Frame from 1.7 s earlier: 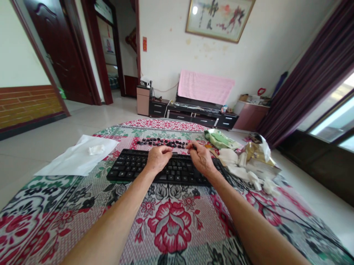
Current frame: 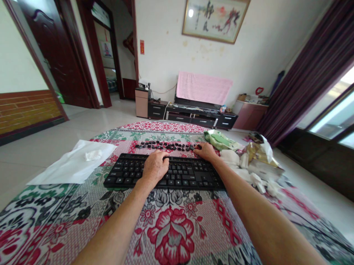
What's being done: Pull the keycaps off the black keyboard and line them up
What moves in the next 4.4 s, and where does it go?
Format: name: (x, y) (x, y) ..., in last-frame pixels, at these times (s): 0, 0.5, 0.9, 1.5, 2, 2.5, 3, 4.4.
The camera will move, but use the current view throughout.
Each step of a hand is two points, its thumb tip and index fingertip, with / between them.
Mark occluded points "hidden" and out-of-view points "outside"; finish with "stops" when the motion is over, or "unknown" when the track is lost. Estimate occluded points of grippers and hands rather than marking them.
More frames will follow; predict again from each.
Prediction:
small black-handled screwdriver: (198, 147) (198, 147) (198, 147) (197, 147) (199, 146) (191, 148) stops
left hand: (166, 158)/(169, 157) (167, 158)/(169, 157) (166, 158)/(169, 157) (166, 158)/(169, 157) (151, 147)/(155, 146) (135, 142)/(138, 142) (145, 144)/(147, 142) (154, 147)/(158, 146)
right hand: (195, 150)/(195, 150) (193, 150)/(196, 152) (196, 150)/(194, 149) (195, 149)/(192, 149) (195, 148)/(193, 145) (188, 150)/(186, 148) stops

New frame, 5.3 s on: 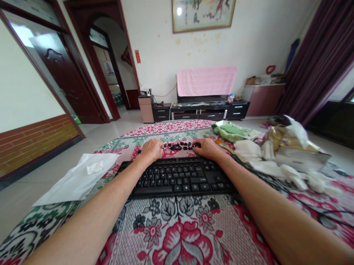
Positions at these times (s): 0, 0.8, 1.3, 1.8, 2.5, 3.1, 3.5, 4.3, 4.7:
left hand: (160, 149)/(163, 149) (170, 150)/(169, 151) (171, 149)/(170, 149) (170, 150)/(168, 150) (179, 149)/(178, 149) (181, 148)/(180, 146) (183, 148)/(181, 148) (188, 148)/(188, 148) (182, 149)/(181, 148)

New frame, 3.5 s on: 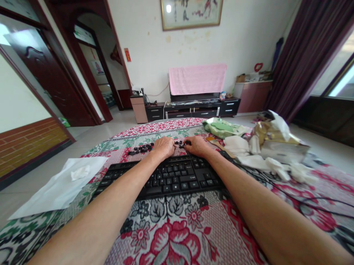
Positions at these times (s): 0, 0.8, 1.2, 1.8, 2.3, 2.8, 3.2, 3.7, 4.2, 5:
small black-handled screwdriver: (188, 142) (188, 142) (187, 143) (186, 142) (187, 141) (195, 141) (194, 140) (194, 136) (191, 140) (207, 137)
left hand: (173, 147)/(173, 147) (179, 147)/(179, 146) (173, 148)/(173, 147) (153, 153)/(154, 157) (153, 153)/(154, 156) (153, 153)/(154, 157) (153, 153)/(154, 157) (153, 153)/(153, 157) (153, 153)/(153, 156) (177, 160)/(177, 158)
right hand: (186, 146)/(184, 146) (187, 146)/(186, 146) (186, 147)/(185, 146) (184, 147)/(183, 146) (183, 142)/(182, 141) (194, 145)/(192, 143) (190, 142)/(193, 144) (189, 139)/(192, 143) (187, 142)/(190, 145) (198, 141)/(197, 143)

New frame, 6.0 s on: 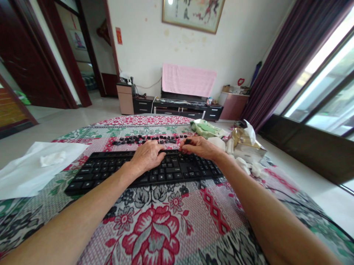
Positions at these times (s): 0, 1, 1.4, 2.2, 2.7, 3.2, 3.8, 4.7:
small black-handled screwdriver: (188, 141) (190, 139) (184, 142) (184, 138) (185, 135) (179, 134) (177, 142) (185, 136)
black keycap: (180, 151) (182, 146) (178, 150) (178, 147) (177, 145) (170, 145) (166, 151) hidden
left hand: (164, 153)/(164, 151) (164, 153)/(164, 151) (164, 153)/(164, 150) (164, 153)/(163, 151) (166, 153)/(166, 149) (170, 150)/(169, 154) (172, 151)/(171, 150) (158, 147)/(158, 151)
right hand: (183, 148)/(181, 149) (182, 142)/(183, 147) (180, 150)/(179, 152) (179, 146)/(179, 148) (178, 141)/(178, 142) (173, 137)/(171, 140) (169, 150)/(173, 153) (180, 139)/(182, 141)

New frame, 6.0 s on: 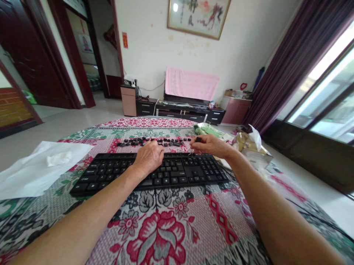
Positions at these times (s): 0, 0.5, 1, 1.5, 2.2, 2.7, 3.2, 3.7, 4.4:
small black-handled screwdriver: (199, 139) (195, 147) (196, 142) (202, 137) (195, 151) (192, 139) (189, 140) (200, 134) hidden
black keycap: (191, 146) (187, 155) (190, 152) (193, 145) (188, 159) hidden hidden hidden hidden
black keycap: hidden hidden hidden hidden hidden hidden hidden (195, 131) (196, 148)
right hand: (192, 146)/(191, 147) (191, 154)/(188, 155) (190, 149)/(190, 153) (196, 141)/(194, 145) (191, 158)/(188, 158) (189, 142)/(187, 142) (187, 144)/(185, 142) (200, 127)/(194, 133) (198, 147)/(194, 148)

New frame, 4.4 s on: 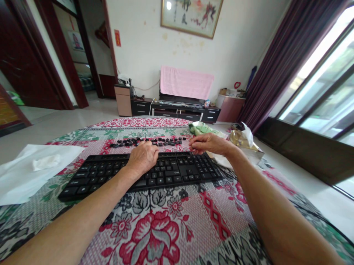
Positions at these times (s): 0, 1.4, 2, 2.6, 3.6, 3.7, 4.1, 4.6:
small black-handled screwdriver: hidden (188, 141) (198, 131) (182, 141) (177, 145) (184, 138) (189, 135) (188, 136)
black keycap: (190, 146) (185, 147) (192, 130) (170, 154) (166, 155) hidden hidden hidden
left hand: (158, 151)/(156, 154) (157, 151)/(155, 154) (157, 151)/(156, 154) (168, 157)/(169, 158) (170, 157)/(168, 156) (170, 156)/(168, 149) (164, 154)/(165, 155) (164, 154)/(165, 156)
right hand: (192, 145)/(188, 147) (184, 142)/(187, 153) (192, 132)/(192, 144) (174, 141)/(172, 150) (169, 154)/(172, 156) (177, 145)/(177, 147) (186, 139)/(186, 142) (184, 139)/(185, 142)

